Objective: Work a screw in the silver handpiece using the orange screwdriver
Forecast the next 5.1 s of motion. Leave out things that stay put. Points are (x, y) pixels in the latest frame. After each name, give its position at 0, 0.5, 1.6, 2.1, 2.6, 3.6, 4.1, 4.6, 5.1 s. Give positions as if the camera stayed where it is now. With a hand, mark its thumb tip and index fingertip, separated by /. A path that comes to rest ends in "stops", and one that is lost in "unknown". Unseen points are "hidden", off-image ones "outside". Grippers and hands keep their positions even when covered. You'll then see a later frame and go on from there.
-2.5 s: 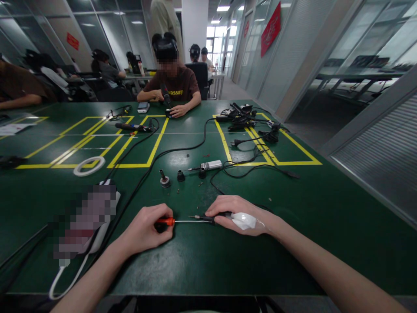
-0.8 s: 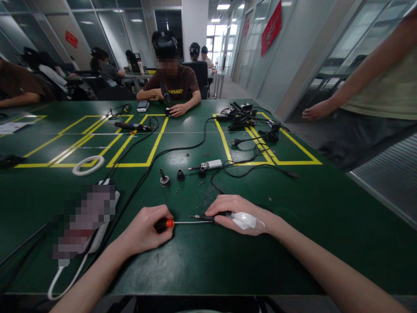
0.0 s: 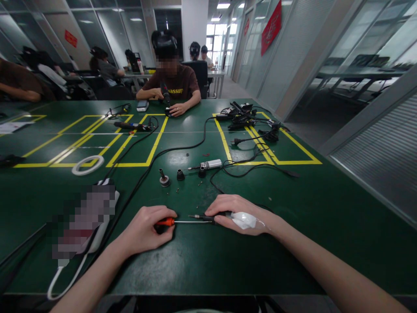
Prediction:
left hand: (170, 224)/(176, 222) (168, 224)/(171, 225) (170, 222)/(171, 226) (172, 222)/(173, 225) (172, 223)/(174, 223) (166, 223)/(168, 226) (168, 224)/(170, 228) (162, 225)/(165, 225) (164, 224)/(165, 227)

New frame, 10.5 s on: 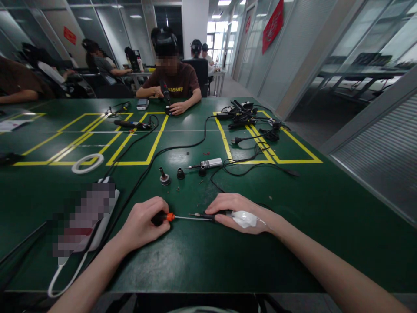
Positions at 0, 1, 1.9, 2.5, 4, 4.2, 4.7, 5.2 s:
left hand: (162, 218)/(164, 221) (163, 219)/(166, 222) (164, 219)/(167, 221) (164, 218)/(170, 217) stops
right hand: (214, 219)/(206, 219) (214, 219)/(207, 219) (214, 219)/(207, 219) (213, 219)/(207, 219) (214, 218)/(207, 218) (215, 217)/(208, 219) (218, 211)/(212, 217) (225, 200)/(216, 211)

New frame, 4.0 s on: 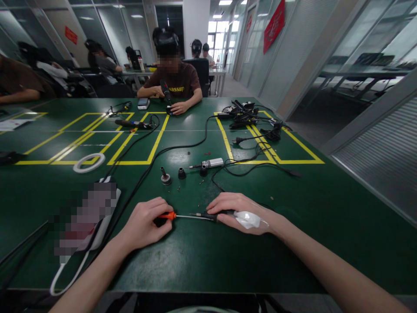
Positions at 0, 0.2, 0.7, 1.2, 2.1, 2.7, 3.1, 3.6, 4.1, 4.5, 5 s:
right hand: (216, 218)/(208, 218) (217, 217)/(209, 219) (220, 211)/(213, 217) (227, 200)/(218, 211) (233, 186)/(230, 202) (235, 185)/(231, 201) (234, 187)/(229, 203) (233, 188)/(228, 204) (231, 188)/(228, 204) (230, 192)/(228, 204) (231, 199)/(228, 204)

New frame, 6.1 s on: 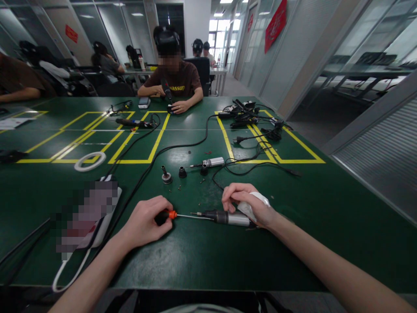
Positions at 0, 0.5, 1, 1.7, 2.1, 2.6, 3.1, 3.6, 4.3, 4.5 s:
right hand: (228, 196)/(224, 202) (217, 201)/(213, 213) (214, 201)/(211, 212) (205, 207)/(203, 218) (206, 207)/(204, 219) (206, 204)/(205, 216) stops

